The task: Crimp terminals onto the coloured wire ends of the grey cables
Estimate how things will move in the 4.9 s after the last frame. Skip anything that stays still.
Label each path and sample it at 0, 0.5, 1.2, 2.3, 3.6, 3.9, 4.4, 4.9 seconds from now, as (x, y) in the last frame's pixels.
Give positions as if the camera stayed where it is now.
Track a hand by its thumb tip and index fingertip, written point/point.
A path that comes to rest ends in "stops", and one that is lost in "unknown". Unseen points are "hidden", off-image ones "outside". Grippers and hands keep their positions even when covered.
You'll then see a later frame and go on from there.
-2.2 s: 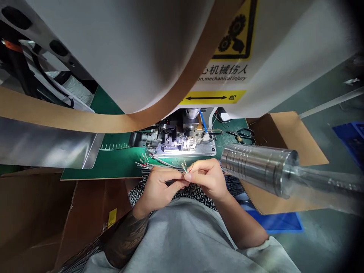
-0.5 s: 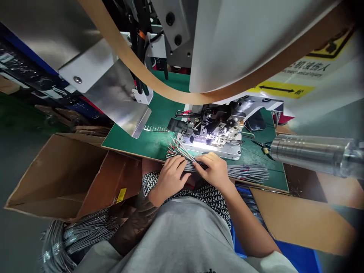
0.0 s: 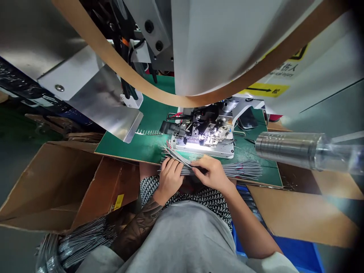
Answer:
bunch of grey cables with coloured wire ends: (183, 160) (188, 163) (190, 165) (190, 160) (192, 158) (193, 159) (195, 161) (183, 157)
left hand: (181, 168)/(184, 165) (182, 171)/(187, 166) (183, 170)/(184, 172) (180, 161)/(180, 161) (179, 163)/(178, 163) (181, 166)/(180, 163) (178, 163)/(179, 164) (170, 155)/(171, 160)
right hand: (194, 167)/(190, 166) (199, 174)/(202, 164) (206, 175)/(209, 163) (212, 168)/(212, 159) (208, 167)/(210, 159) (208, 167)/(209, 158) (209, 167)/(211, 159) (183, 164)/(185, 154)

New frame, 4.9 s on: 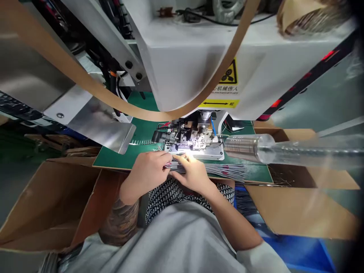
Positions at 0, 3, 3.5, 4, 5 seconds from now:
bunch of grey cables with coloured wire ends: hidden (178, 164) (182, 163) (183, 162) (185, 160)
left hand: (163, 163)/(164, 167) (188, 158)/(186, 162) (191, 161)/(189, 165) (192, 158)/(188, 165) (193, 155)/(188, 163)
right hand: (177, 170)/(178, 161) (204, 170)/(200, 166) unknown

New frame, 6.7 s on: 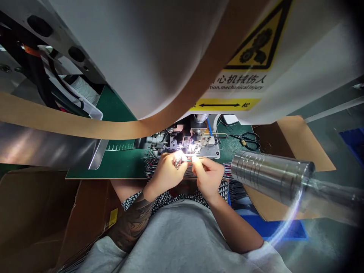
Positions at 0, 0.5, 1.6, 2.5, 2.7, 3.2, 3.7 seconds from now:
bunch of grey cables with coloured wire ends: (179, 162) (171, 166) (169, 163) (173, 166) (172, 166) (172, 165) (169, 164)
left hand: (185, 160)/(180, 168) (189, 161)/(188, 160) (186, 155)/(186, 163) (186, 156)/(183, 166) (186, 156)/(181, 168) (185, 155)/(179, 169) (183, 154)/(183, 161)
right hand: (193, 157)/(194, 173) (191, 153)/(200, 168) (186, 158)/(194, 173) (193, 149)/(201, 173) (192, 150)/(200, 170) (191, 148)/(200, 168) (190, 154)/(194, 169)

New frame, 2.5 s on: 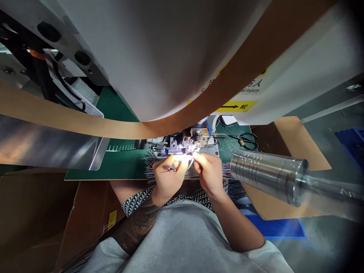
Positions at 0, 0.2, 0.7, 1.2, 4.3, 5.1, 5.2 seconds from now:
bunch of grey cables with coloured wire ends: (173, 166) (172, 166) (172, 165) (169, 164) (160, 172) (165, 172) (166, 172)
single grey cable with coloured wire ends: (191, 158) (191, 158) (191, 157) (190, 159) (208, 160) (198, 170) (197, 171)
left hand: (186, 156)/(183, 166) (186, 156)/(181, 168) (185, 155)/(179, 169) (183, 155)/(183, 161) (172, 169)/(170, 168) (181, 168)/(179, 172) (182, 166)/(178, 175)
right hand: (193, 149)/(201, 172) (191, 150)/(200, 170) (191, 149)/(200, 168) (190, 154)/(194, 169) (212, 158)/(203, 168) (174, 171)/(176, 165) (171, 173)/(171, 168)

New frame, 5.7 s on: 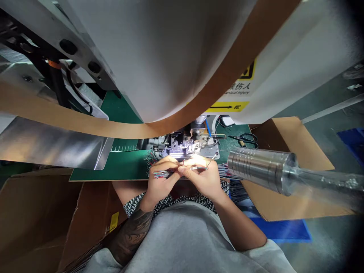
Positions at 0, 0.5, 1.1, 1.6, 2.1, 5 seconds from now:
bunch of grey cables with coloured wire ends: (167, 173) (171, 176) (169, 173) (171, 174) (173, 174) (173, 162)
single grey cable with coloured wire ends: (201, 167) (206, 162) (203, 163) (203, 166) (211, 164) (208, 164)
right hand: (178, 166)/(179, 168) (184, 164)/(188, 167) (185, 166)/(188, 169) (183, 166)/(188, 173) (189, 162)/(191, 166) (191, 157)/(193, 175)

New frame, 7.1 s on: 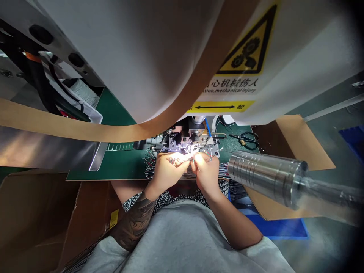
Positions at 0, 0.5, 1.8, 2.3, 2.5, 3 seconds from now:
bunch of grey cables with coloured wire ends: (173, 161) (173, 160) (164, 175) (163, 167) (160, 167) (164, 167)
single grey cable with coloured wire ends: (209, 156) (208, 156) (210, 171) (212, 162) (212, 163) (213, 166)
left hand: (187, 159)/(185, 168) (187, 157)/(186, 165) (175, 170)/(176, 167) (174, 164)/(173, 165) (171, 163)/(170, 163) (180, 166)/(173, 171)
right hand: (191, 153)/(199, 170) (190, 150)/(197, 168) (191, 164)/(191, 177) (213, 163)/(203, 177) unknown

